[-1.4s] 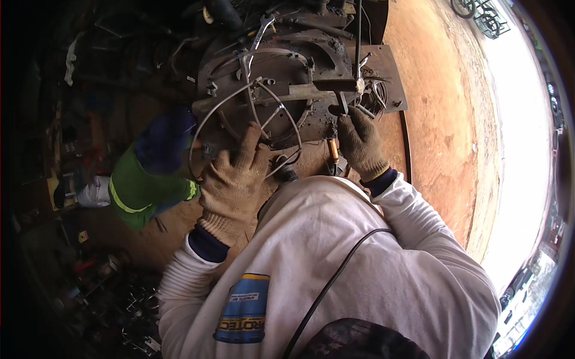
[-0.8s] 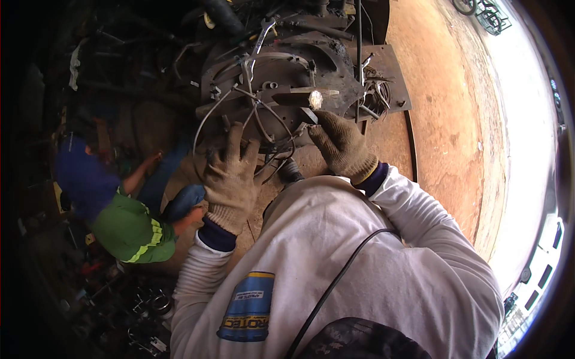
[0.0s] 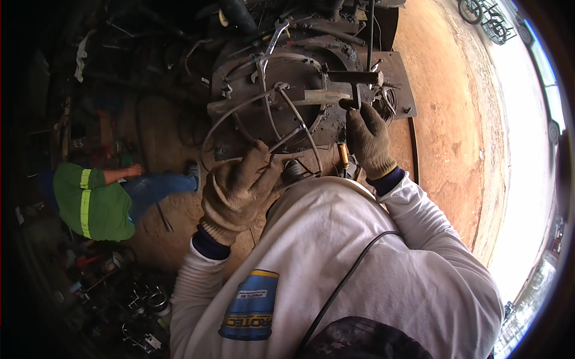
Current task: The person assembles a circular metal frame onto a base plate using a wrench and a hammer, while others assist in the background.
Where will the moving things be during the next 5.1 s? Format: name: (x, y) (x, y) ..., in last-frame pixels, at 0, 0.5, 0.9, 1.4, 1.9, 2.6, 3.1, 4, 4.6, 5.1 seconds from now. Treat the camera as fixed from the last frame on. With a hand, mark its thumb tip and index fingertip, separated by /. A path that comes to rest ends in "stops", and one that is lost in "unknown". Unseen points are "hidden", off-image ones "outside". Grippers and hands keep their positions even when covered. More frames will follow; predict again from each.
round metal wire frame: (262, 133) (252, 89) (245, 82) (259, 96) (260, 94) (240, 104) (243, 113) (251, 135) (266, 145) (254, 102)
metal hammer: (355, 90) (363, 92) (316, 91) (307, 77) (306, 72) (317, 69) (312, 81) (307, 81) stops
left hand: (265, 185)/(276, 165) (215, 121)/(206, 107) (217, 119)/(226, 115) (269, 160)/(214, 123) (255, 133)/(244, 90) (238, 152)/(225, 109) (240, 155)/(224, 112) (241, 180)/(215, 124) (257, 179)/(216, 108) (253, 153)/(236, 104)
right hand: (349, 109)/(341, 106) (353, 118)/(346, 108) (301, 137)/(299, 106) (304, 94)/(290, 90) (307, 82)/(291, 85) (338, 81)/(331, 75) (332, 93)/(328, 93) (327, 95)/(328, 54) (315, 113)/(311, 78) (314, 131)/(288, 110)

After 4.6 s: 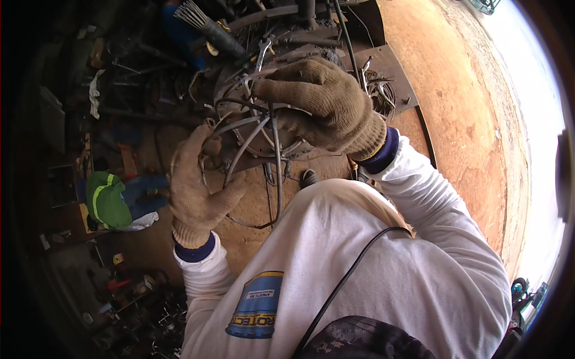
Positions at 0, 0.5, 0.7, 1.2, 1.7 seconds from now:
round metal wire frame: (244, 148) (233, 116) (236, 106) (253, 101) (271, 97)
left hand: (246, 180)/(204, 126) (246, 160)/(217, 119) (251, 152)/(225, 119) (262, 159)/(222, 116) (282, 151)/(241, 109)
right hand: (281, 115)/(262, 87) (280, 130)/(265, 118) (277, 126)/(269, 116) (300, 112)/(281, 108) (335, 109)/(313, 98)

